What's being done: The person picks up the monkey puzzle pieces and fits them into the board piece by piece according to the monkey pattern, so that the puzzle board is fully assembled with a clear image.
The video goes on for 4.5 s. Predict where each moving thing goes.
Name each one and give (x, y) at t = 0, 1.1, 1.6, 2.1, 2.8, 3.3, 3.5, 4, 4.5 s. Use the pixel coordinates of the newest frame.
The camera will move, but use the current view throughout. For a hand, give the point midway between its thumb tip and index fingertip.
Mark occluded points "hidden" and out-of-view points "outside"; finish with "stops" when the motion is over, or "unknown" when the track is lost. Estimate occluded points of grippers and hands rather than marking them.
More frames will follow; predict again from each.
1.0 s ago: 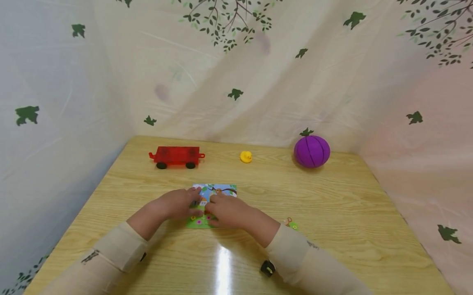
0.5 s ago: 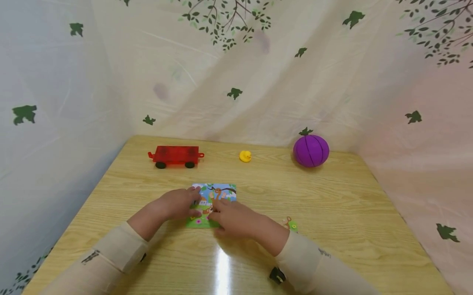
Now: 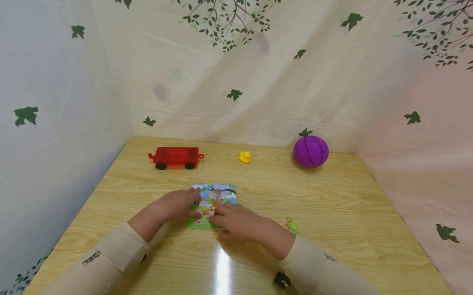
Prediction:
green and orange monkey puzzle piece: (291, 225) (286, 223) (268, 221) (240, 214) (225, 213) (223, 214) (224, 215) hidden hidden
right hand: (215, 226) (287, 228) (270, 226) (239, 219) (223, 218) (223, 220) (225, 220) (223, 231) (222, 234)

